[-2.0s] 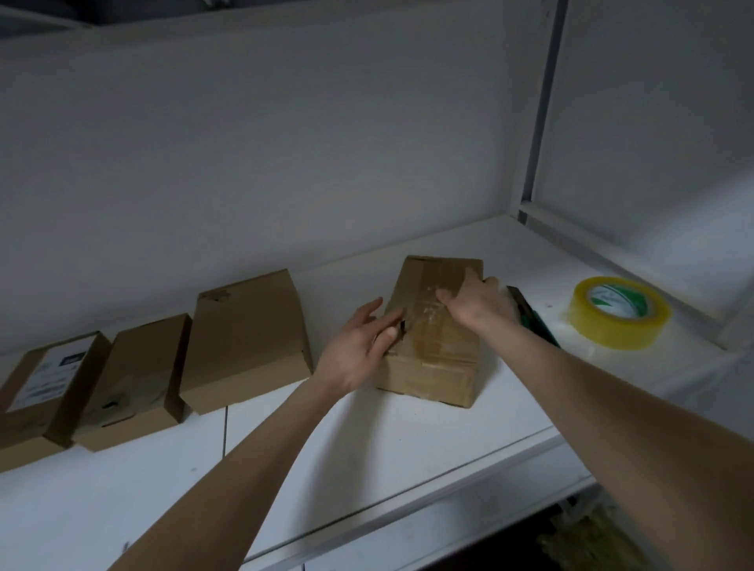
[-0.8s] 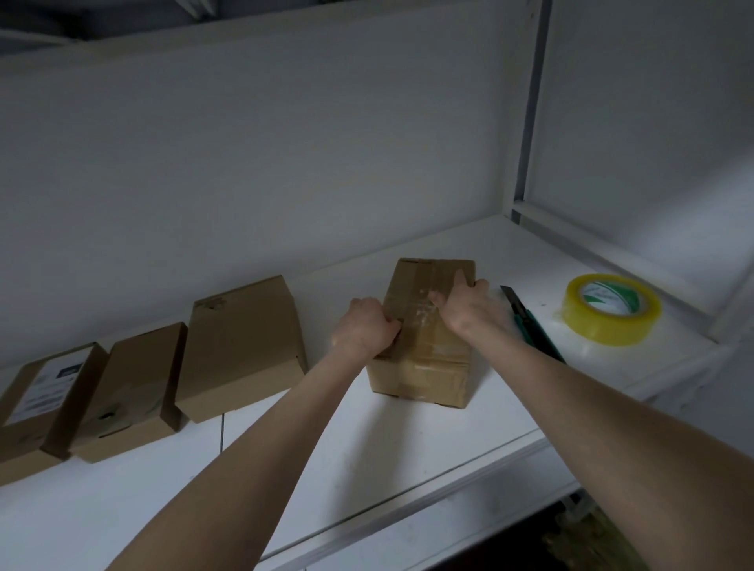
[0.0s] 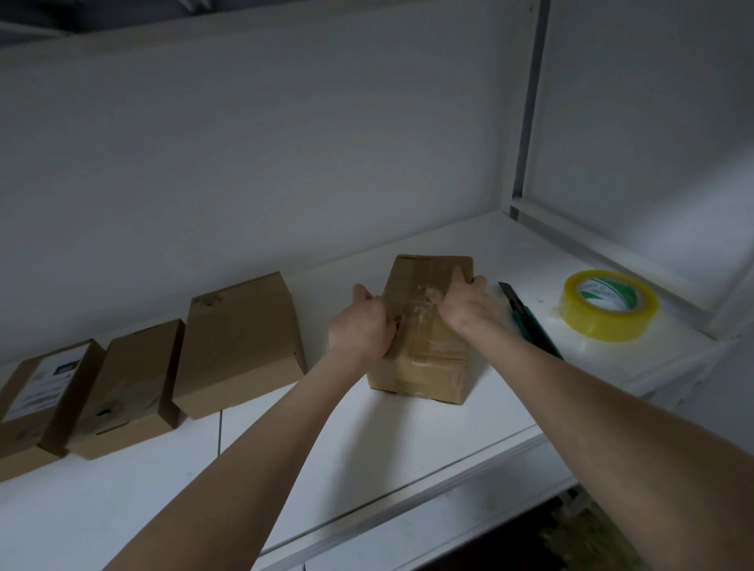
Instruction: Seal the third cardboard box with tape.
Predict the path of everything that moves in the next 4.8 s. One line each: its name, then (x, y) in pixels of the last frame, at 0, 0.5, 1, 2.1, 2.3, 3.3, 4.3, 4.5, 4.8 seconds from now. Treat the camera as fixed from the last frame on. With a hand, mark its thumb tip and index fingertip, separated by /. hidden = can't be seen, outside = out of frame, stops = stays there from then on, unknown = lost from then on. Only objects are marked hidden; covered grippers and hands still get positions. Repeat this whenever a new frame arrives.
small taped cardboard box: (423, 327) (424, 327) (424, 327) (424, 327) (424, 328) (424, 325) (420, 270) (419, 274) (426, 280)
green utility knife: (529, 324) (529, 324) (529, 324) (529, 324) (529, 324) (529, 324) (538, 325) (522, 311) (506, 273)
left hand: (389, 313)/(377, 314) (393, 338)/(386, 306) (399, 343)/(399, 318) (411, 344)/(391, 313) (407, 344)/(392, 315) (423, 347)/(384, 300) (443, 283)/(385, 267) (441, 292)/(387, 275) (434, 305)/(399, 278)
right hand: (432, 283)/(461, 263) (433, 284)/(460, 264) (432, 284)/(461, 264) (432, 283)/(461, 264) (431, 284)/(459, 265) (432, 282)/(461, 262) (524, 344)/(545, 329) (513, 321)/(522, 312) (504, 293)/(507, 278)

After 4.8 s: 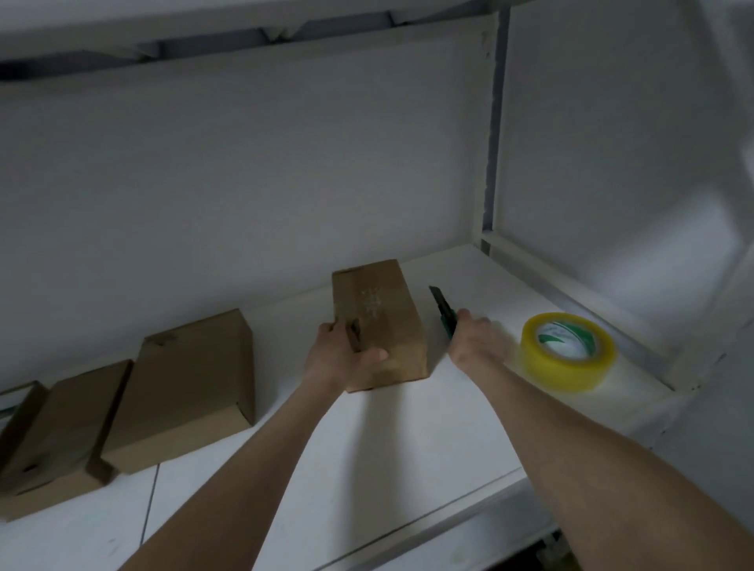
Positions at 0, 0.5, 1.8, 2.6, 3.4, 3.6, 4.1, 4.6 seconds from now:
yellow tape roll: (567, 351) (567, 351) (464, 361) (452, 393) (443, 380) (472, 392) (454, 391) (454, 391)
green utility knife: (451, 324) (443, 339) (443, 339) (443, 339) (443, 339) (443, 339) (446, 332) (454, 305)
left hand: (385, 351)/(353, 321) (399, 318)/(359, 279) (419, 319)/(418, 335) (328, 342)/(332, 354) (300, 373)/(299, 380) (313, 391)/(313, 397) (319, 374)/(320, 382) (317, 383)/(317, 390)
right hand: (462, 337)/(466, 319) (485, 326)/(519, 305) (455, 337)/(463, 341) (417, 350)/(429, 362) (411, 382)/(442, 361) (415, 414)/(446, 394) (453, 329)/(469, 332) (463, 323)/(471, 314)

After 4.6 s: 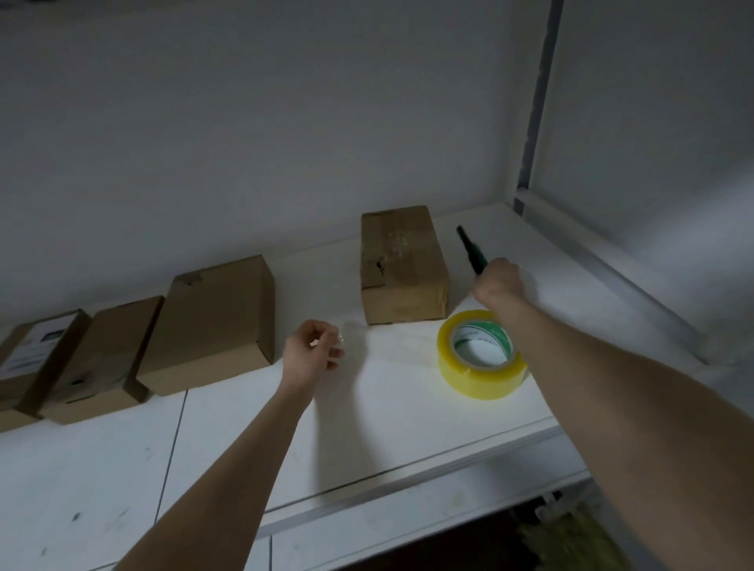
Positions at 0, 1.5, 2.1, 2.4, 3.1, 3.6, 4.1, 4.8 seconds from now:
green utility knife: (478, 261) (437, 454) (420, 452) (420, 444) (429, 458) (430, 447) (439, 393) (521, 346)
strip of clear tape: hidden hidden hidden hidden hidden (337, 374) (349, 363) (374, 360)
left hand: (333, 329)/(333, 336) (321, 381)/(324, 387) (324, 378)/(329, 384) (332, 380)/(335, 385) (328, 378)/(334, 385) (304, 358)/(307, 363) (334, 350)/(338, 354) (386, 326)/(387, 336)
right hand: (486, 282)/(496, 274) (439, 415)/(454, 396) (430, 414)/(433, 391) (434, 409)/(431, 384) (422, 415)/(415, 344) (425, 409)/(413, 357) (449, 381)/(437, 349) (520, 343)/(522, 307)

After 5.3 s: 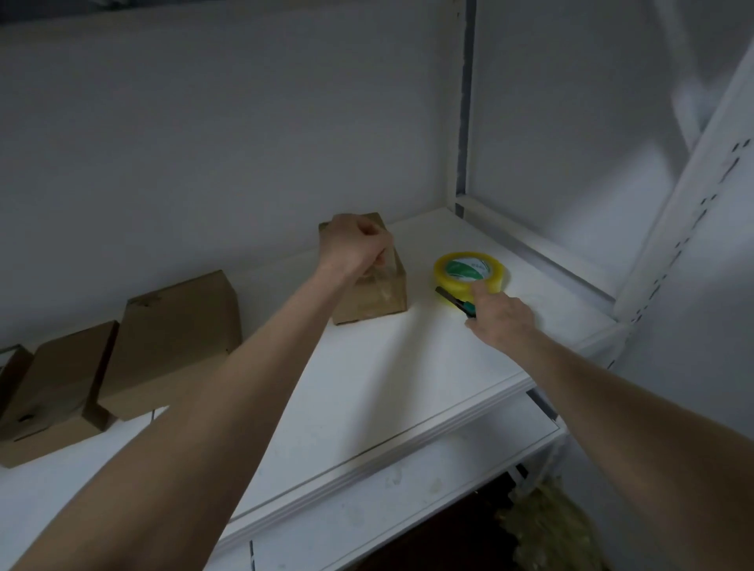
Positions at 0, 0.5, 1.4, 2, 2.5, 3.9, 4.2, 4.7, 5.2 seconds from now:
green utility knife: (474, 312) (487, 307) (499, 352) (484, 319) stops
strip of clear tape: (384, 273) (439, 293) (460, 285) (469, 279) (471, 273) (460, 227) (465, 203) (403, 207) (349, 238)
left hand: (382, 246)/(388, 252) (426, 270)/(431, 280) (454, 256)/(457, 265) (456, 248)/(461, 254) (452, 247)/(456, 253) (447, 201)/(449, 210) (459, 182)/(456, 187) (375, 209)/(372, 217) (321, 240)/(314, 245)
right hand: (467, 316)/(478, 290) (483, 308)/(485, 294) (470, 331)/(482, 298) (485, 312)/(483, 292) (485, 320)/(493, 287) (471, 230)/(468, 248) (470, 202)/(442, 245) (424, 205)/(433, 205) (371, 223)/(379, 234)

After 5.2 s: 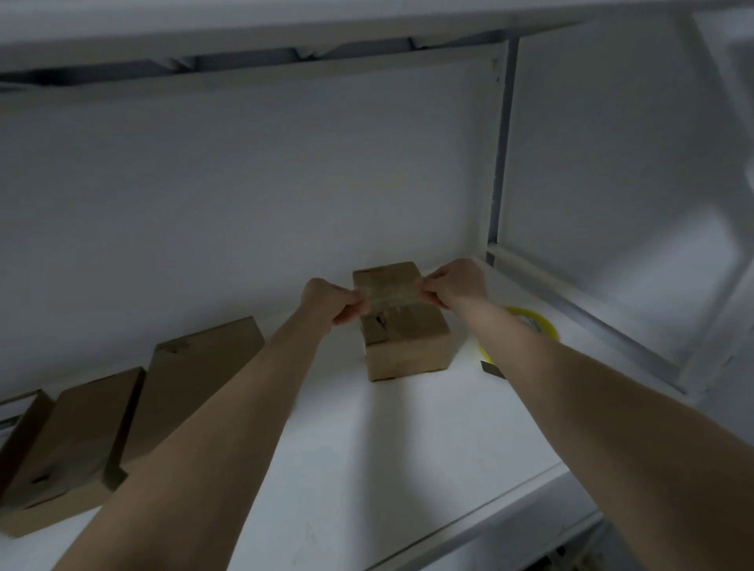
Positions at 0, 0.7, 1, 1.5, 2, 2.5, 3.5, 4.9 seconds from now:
small taped cardboard box: (401, 321) (401, 321) (401, 321) (410, 342) stops
strip of clear tape: (392, 294) (397, 280) (413, 264) (420, 284) (404, 310) (394, 307) (394, 338) (400, 341)
left hand: (364, 295)/(357, 301) (364, 275)/(362, 279) (347, 282)/(348, 276) (398, 335)/(396, 323) (368, 305)/(370, 315) (341, 299)/(342, 311) (358, 338)/(357, 349) (389, 355)/(366, 332)
right hand: (416, 279)/(424, 291) (422, 266)/(431, 275) (475, 248)/(479, 255) (455, 273)/(462, 279) (431, 295)/(437, 300) (437, 289)/(448, 306) (412, 321)/(437, 326) (409, 340)/(423, 316)

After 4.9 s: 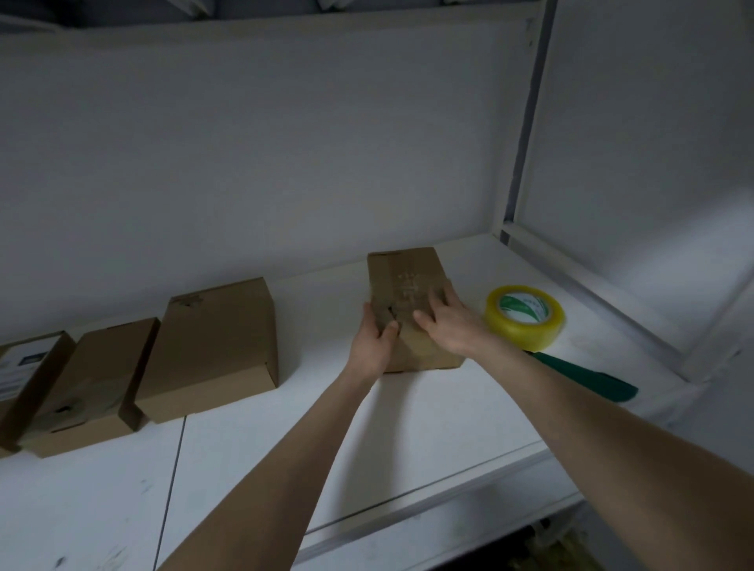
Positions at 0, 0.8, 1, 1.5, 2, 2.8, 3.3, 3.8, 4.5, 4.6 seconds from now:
yellow tape roll: (524, 317) (524, 317) (524, 317) (524, 317) (524, 317) (524, 317) (535, 318) (528, 324) (501, 289) (497, 287)
green utility knife: (577, 373) (577, 373) (577, 373) (577, 373) (577, 373) (560, 366) (612, 355) (597, 379) stops
left hand: (393, 321)/(373, 298) (414, 359)/(389, 294) (415, 361)/(391, 294) (400, 359)/(386, 298) (406, 342)/(387, 289) (470, 313)/(487, 279) (501, 333)/(512, 306) (497, 333)/(518, 320) (468, 267)/(473, 253) (464, 260)/(467, 253)
right hand: (415, 309)/(430, 287) (391, 360)/(392, 296) (393, 358)/(395, 296) (405, 353)/(397, 296) (427, 343)/(434, 287) (535, 377)/(551, 356) (576, 330)/(596, 348) (555, 331)/(559, 304) (489, 278)/(486, 281) (482, 273)/(485, 280)

